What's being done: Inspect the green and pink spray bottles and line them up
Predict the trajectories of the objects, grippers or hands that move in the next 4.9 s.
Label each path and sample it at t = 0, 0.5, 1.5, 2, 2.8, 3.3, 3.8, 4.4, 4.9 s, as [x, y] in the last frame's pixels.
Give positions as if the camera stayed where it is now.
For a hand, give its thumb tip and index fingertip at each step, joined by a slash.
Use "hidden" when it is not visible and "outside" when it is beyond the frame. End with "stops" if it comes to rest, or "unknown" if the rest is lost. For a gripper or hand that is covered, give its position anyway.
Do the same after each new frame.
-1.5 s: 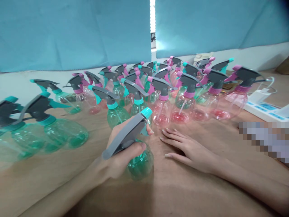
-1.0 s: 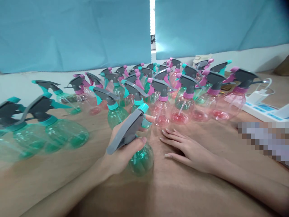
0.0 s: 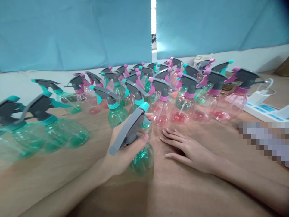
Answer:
green spray bottle: [139, 147] [139, 147] [139, 149] [139, 149] [138, 149] [135, 150] [102, 153] [86, 137] [89, 128]
left hand: [148, 134]/[155, 119] [147, 135]/[154, 120] [146, 139]/[150, 129] [143, 137]/[150, 129] [150, 135]/[153, 117] [148, 138]/[146, 126] [72, 162]/[90, 149] [68, 174]/[75, 175] [88, 166]/[93, 169]

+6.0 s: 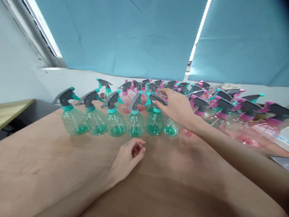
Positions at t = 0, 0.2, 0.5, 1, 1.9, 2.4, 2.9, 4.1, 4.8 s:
green spray bottle: [155, 116] [156, 116] [155, 116] [158, 122] [181, 154] [177, 150] [180, 150] [182, 153] [183, 155]
left hand: [143, 148]/[145, 146] [144, 145]/[146, 139] [144, 142]/[144, 132] [145, 140]/[143, 129] [191, 175]/[180, 143] [200, 143]/[188, 122] [211, 136]/[208, 123] [198, 141]/[203, 138] [202, 143]/[206, 141]
right hand: [156, 102]/[160, 92] [153, 105]/[157, 94] [152, 105]/[156, 98] [154, 111]/[160, 108] [206, 183]/[189, 140] [181, 185]/[177, 144] [178, 186]/[177, 141] [197, 185]/[184, 145] unknown

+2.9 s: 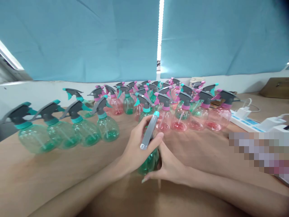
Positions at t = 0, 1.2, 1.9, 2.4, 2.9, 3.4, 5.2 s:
left hand: [162, 133]/[161, 121] [153, 139]/[159, 135] [155, 140]/[160, 137] [155, 142]/[163, 133] stops
right hand: [144, 186]/[146, 142] [166, 180]/[158, 143] unknown

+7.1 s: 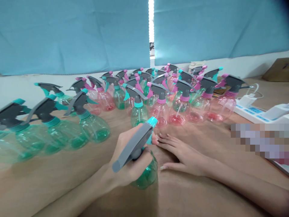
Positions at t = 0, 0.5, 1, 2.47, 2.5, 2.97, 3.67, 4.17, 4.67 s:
left hand: [150, 150]/[157, 145] [152, 150]/[158, 138] [150, 149]/[157, 137] [147, 151]/[149, 142] [148, 151]/[149, 142] [149, 148]/[156, 140] [149, 145]/[154, 134] [149, 143]/[148, 142] [150, 142]/[150, 144]

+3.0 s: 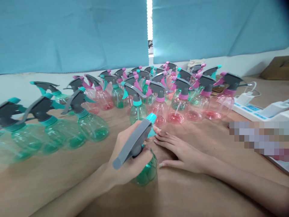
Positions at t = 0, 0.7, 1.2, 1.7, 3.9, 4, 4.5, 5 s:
green spray bottle: [141, 156] [142, 154] [142, 153] [142, 153] [141, 155] [141, 156] [123, 150] [115, 126]
left hand: [148, 147]/[155, 138] [148, 143]/[152, 132] [148, 141]/[147, 140] [149, 140]/[149, 142] [148, 140]/[146, 142] [148, 140]/[147, 140] [128, 144]/[125, 120] [71, 133]/[73, 119]
right hand: [162, 169]/[155, 140] [162, 169]/[155, 139] [162, 169]/[154, 140] [162, 169]/[154, 140] [157, 183]/[151, 148] [149, 187]/[147, 151] [121, 165]/[128, 143] [110, 138]/[114, 117]

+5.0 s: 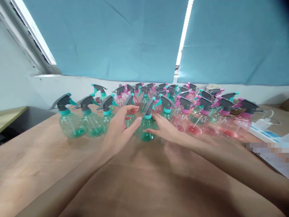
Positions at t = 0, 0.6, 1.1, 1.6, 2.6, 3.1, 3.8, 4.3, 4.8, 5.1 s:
green spray bottle: [148, 123] [147, 118] [146, 117] [147, 115] stops
green spray bottle: [167, 114] [167, 114] [167, 114] [167, 114] [185, 142] [186, 146] stops
left hand: [140, 117]/[138, 109] [141, 129]/[141, 125] [146, 139]/[148, 135] [157, 131]/[156, 125] [176, 156]/[173, 133] [204, 139]/[190, 116] [195, 137]/[191, 134] [194, 136]/[193, 132] [197, 135]/[194, 123] [191, 138]/[194, 130]
right hand: [145, 131]/[147, 116] [146, 125]/[149, 117] [149, 124]/[150, 113] [170, 118]/[173, 112] [182, 154]/[181, 134] [176, 172]/[173, 140] [190, 173]/[176, 143] [187, 179]/[174, 148] stops

